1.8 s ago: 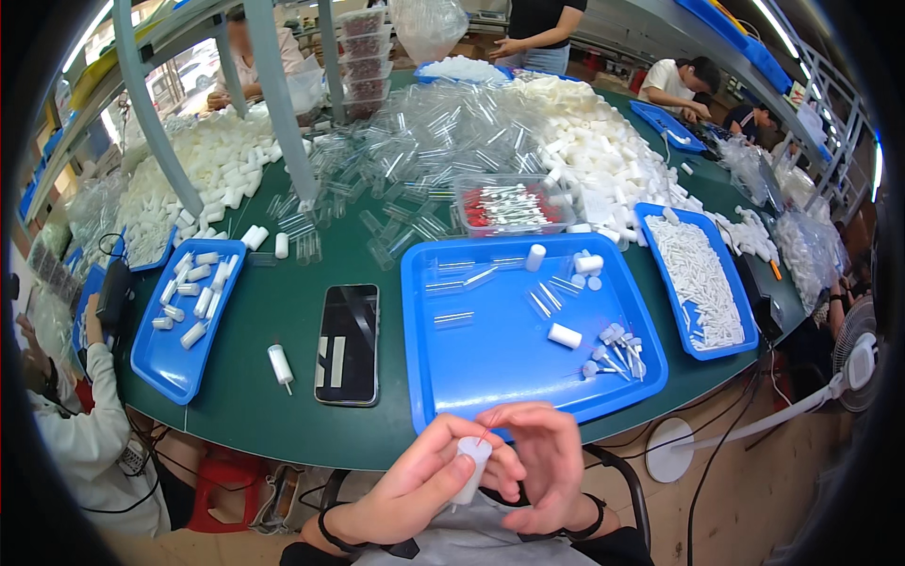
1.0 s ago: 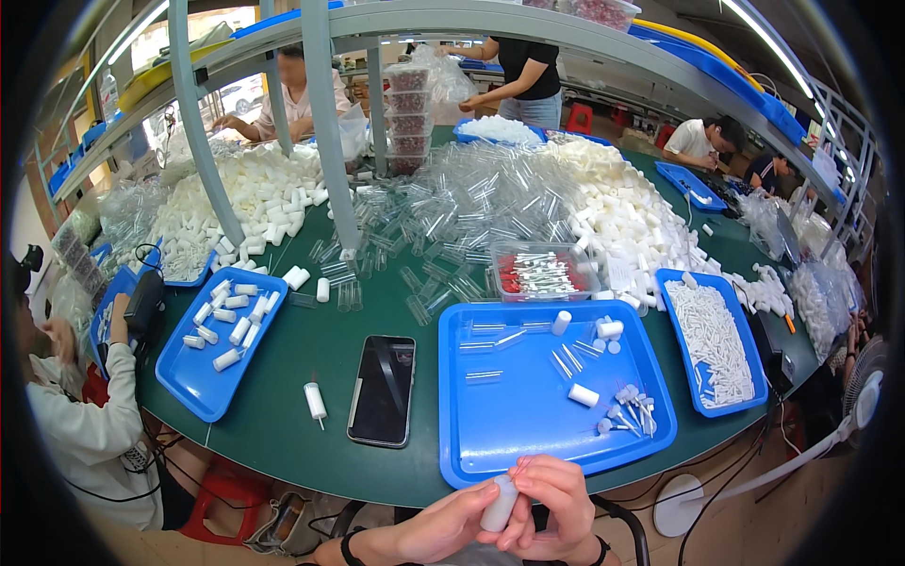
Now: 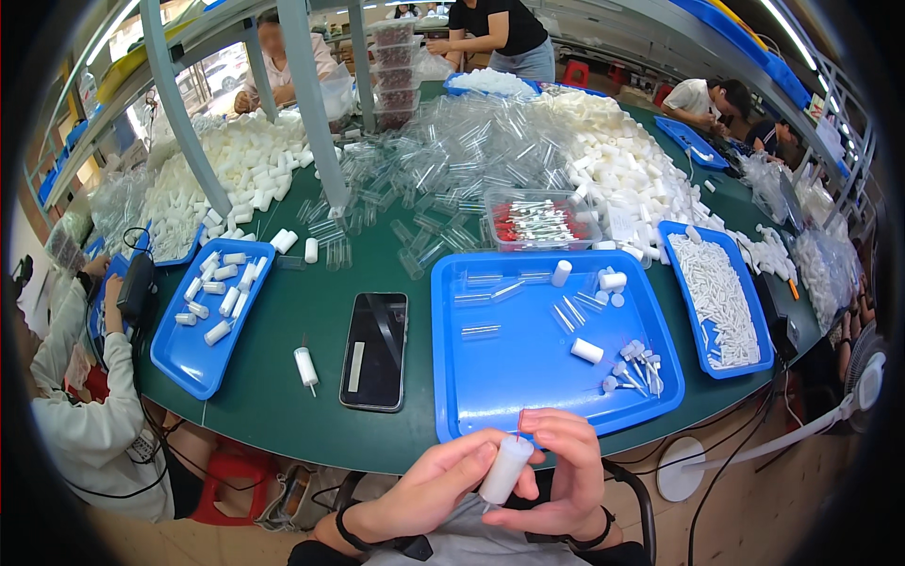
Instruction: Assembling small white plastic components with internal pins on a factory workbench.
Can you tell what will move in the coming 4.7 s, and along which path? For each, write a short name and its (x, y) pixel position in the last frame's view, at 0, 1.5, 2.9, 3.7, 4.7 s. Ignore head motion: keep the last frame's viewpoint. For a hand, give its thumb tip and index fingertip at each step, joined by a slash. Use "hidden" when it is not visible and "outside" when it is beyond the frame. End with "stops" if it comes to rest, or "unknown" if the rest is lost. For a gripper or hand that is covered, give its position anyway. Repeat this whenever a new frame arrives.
white cylinder with pin and red wires: (505, 470) (499, 463) (436, 408) (357, 391) (383, 373)
left hand: (485, 446)/(534, 448) (473, 461)/(506, 413) (426, 419)/(432, 363) (364, 385)/(400, 344) (388, 381)/(407, 337)
right hand: (474, 515)/(537, 434) (496, 493)/(526, 477) (445, 454)/(454, 435) (393, 388)/(383, 368) (413, 367)/(409, 358)

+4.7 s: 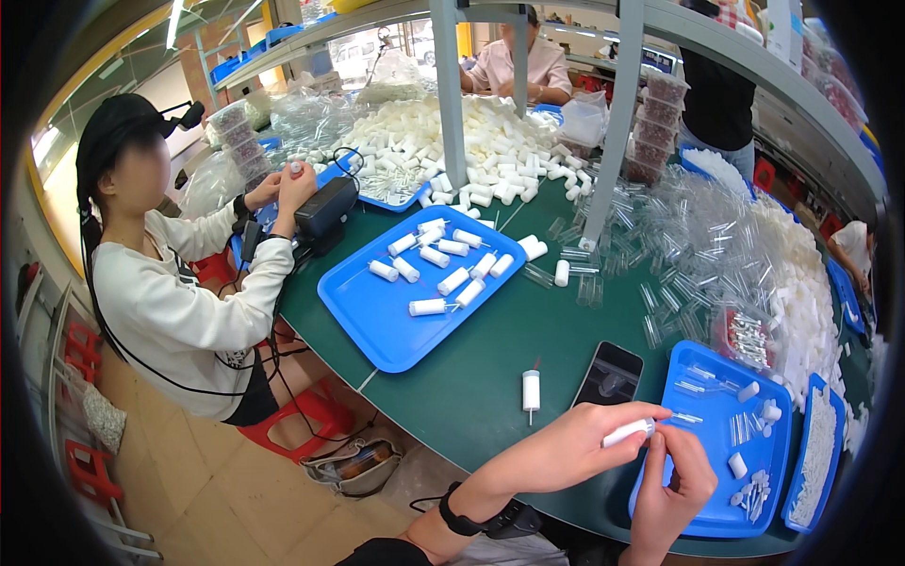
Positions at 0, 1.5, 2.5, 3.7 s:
white cylinder with pin and red wires: (628, 433) (662, 475) (663, 482) (593, 407)
left hand: (637, 444)/(662, 409) (675, 483)/(690, 433) (670, 492)/(652, 487) (576, 400)/(619, 386)
right hand: (658, 438)/(659, 428) (634, 500)/(691, 455) (610, 511)/(689, 455) (559, 495)/(555, 490)

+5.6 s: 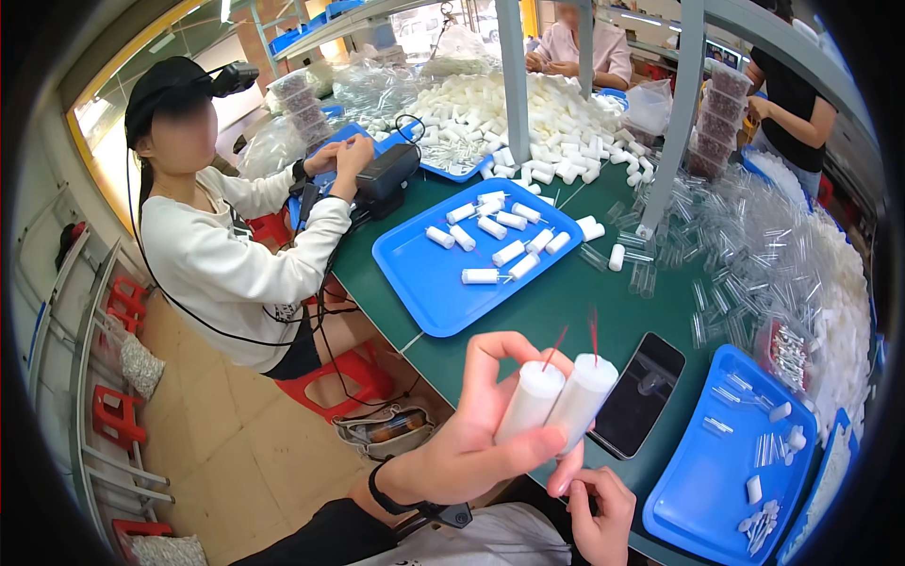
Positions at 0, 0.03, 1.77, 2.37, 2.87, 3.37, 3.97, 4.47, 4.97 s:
white cylinder with pin and red wires: (529, 403) (533, 409) (549, 426) (545, 419) (543, 424) (525, 399) (503, 367) (431, 323) (431, 308)
white cylinder with pin and red wires: (580, 400) (583, 406) (586, 439) (574, 424) (572, 427) (554, 393) (528, 357) (445, 306) (440, 286)
left hand: (560, 434)/(531, 348) (562, 442)/(533, 356) (595, 482)/(606, 405) (574, 450)/(587, 399) (575, 452)/(589, 404) (555, 415)/(572, 373) (527, 362)/(535, 329) (436, 316)/(441, 288) (378, 311)/(416, 277)
right hand: (577, 486)/(575, 477) (578, 486)/(575, 477) (567, 496)/(576, 480) (604, 519)/(638, 437) (567, 483)/(565, 462) (570, 478)/(565, 453) (571, 477)/(564, 455) (564, 482)/(562, 455) (559, 486)/(559, 458)

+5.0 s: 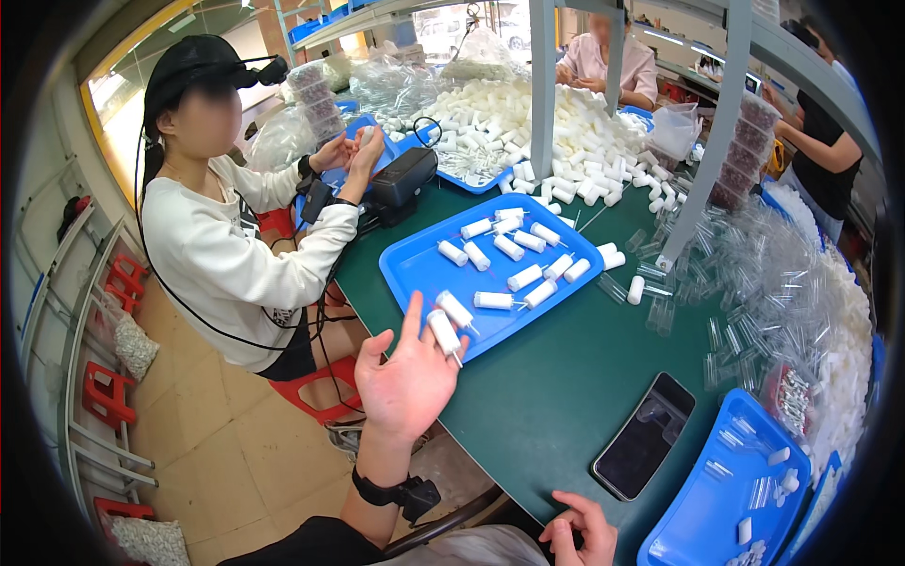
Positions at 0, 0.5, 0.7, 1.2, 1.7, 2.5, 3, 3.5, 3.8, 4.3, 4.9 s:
white cylinder with pin and red wires: (443, 333) (554, 399) stops
white cylinder with pin and red wires: (454, 308) (544, 374) stops
blue tray of assembled white cylinders: (489, 273) (493, 271) (490, 274) (506, 313) (509, 314) (513, 315) (571, 333) stops
white plastic cylinder: (744, 531) (744, 531) (744, 531) (744, 531) (744, 531) (744, 531) (744, 531) (744, 531) (743, 523) (712, 561) (686, 563)
left hand: (383, 330)/(425, 292) (498, 385)/(498, 348) (500, 380)/(496, 342) (537, 421)/(541, 397) (554, 439)/(562, 407) (544, 432)/(575, 394) (579, 452)/(607, 425) (693, 532)/(736, 502) (698, 523)/(720, 504) outside/(718, 536) outside/(700, 548)
right hand: (558, 520)/(561, 492) (553, 520)/(553, 503) (548, 524)/(548, 508) (548, 525)/(546, 511) (548, 523)/(546, 511) (567, 513)/(575, 488) (555, 526)/(562, 504) outside/(706, 551) (742, 529)/(747, 518) outside/(729, 554) outside/(721, 562)

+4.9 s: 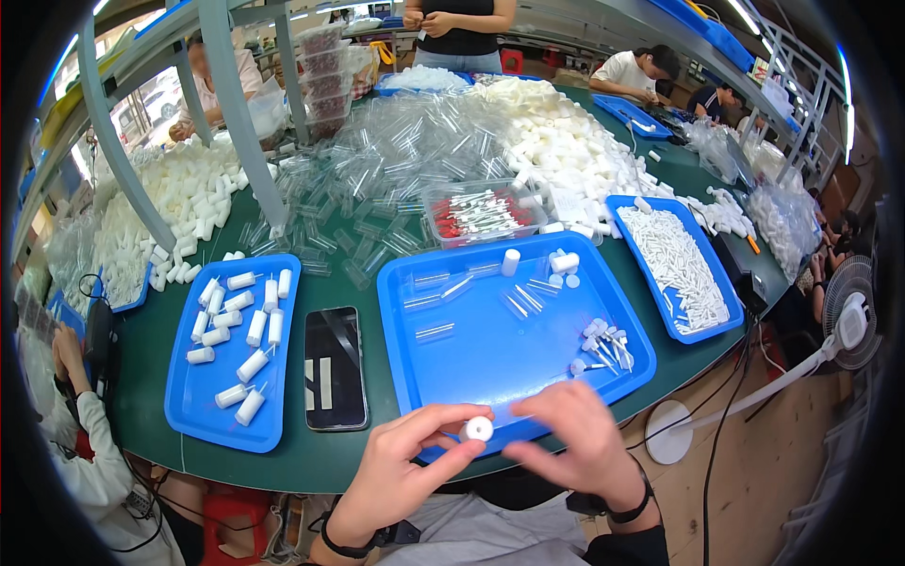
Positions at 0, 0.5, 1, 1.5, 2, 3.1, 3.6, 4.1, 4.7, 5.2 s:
white plastic cylinder: (478, 430) (477, 433) (486, 426) (491, 423) (500, 429) (491, 449) (471, 441) (483, 440) (473, 397) (436, 370)
translucent round cap with pin: hidden (594, 341) (584, 403) (528, 447) (532, 426) (518, 427) (494, 423) (507, 421) (490, 382) hidden
left hand: (470, 445)/(478, 408) (473, 430)/(486, 402) (482, 433)/(487, 393) (493, 428)/(498, 385) (503, 428)/(512, 392) (506, 454)/(496, 409) (486, 451)/(465, 419) (503, 456)/(483, 420) (462, 409)/(458, 389) (389, 376)/(395, 358)
right hand: (516, 435)/(526, 398) (598, 351)/(603, 339) (569, 416)/(581, 380) (505, 475)/(511, 432) (514, 437)/(517, 408) (517, 438)/(513, 403) (500, 431)/(495, 406) (508, 439)/(506, 400) (476, 427)/(468, 382) (463, 384)/(457, 364)

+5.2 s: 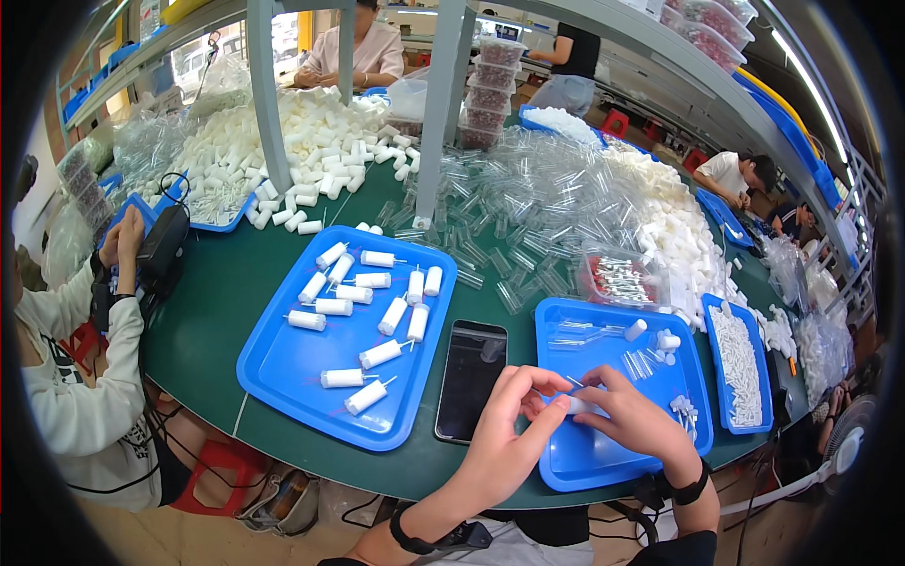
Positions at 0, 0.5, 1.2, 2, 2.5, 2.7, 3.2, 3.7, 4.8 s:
white plastic cylinder: (583, 406) (606, 433) (632, 427) (620, 446) (613, 449) (606, 449) (591, 441) (579, 439) (562, 450)
translucent round cap with pin: hidden hidden (659, 421) (642, 440) (634, 438) (626, 437) (606, 427) (592, 419) (576, 433)
left hand: (562, 404)/(564, 388) (584, 421)/(588, 384) (589, 455)/(597, 407) (598, 469)/(591, 443) (608, 470)/(598, 441) (606, 469)/(604, 424) (588, 431)/(608, 431) (574, 419)/(607, 424) (564, 434)/(592, 424)
right hand: (581, 422)/(579, 405) (580, 457)/(575, 424) (609, 448)/(625, 409) (590, 463)/(604, 434) (603, 460)/(610, 431) (601, 457)/(599, 430) (598, 445)/(602, 407) (591, 438)/(596, 405) (573, 454)/(585, 422)

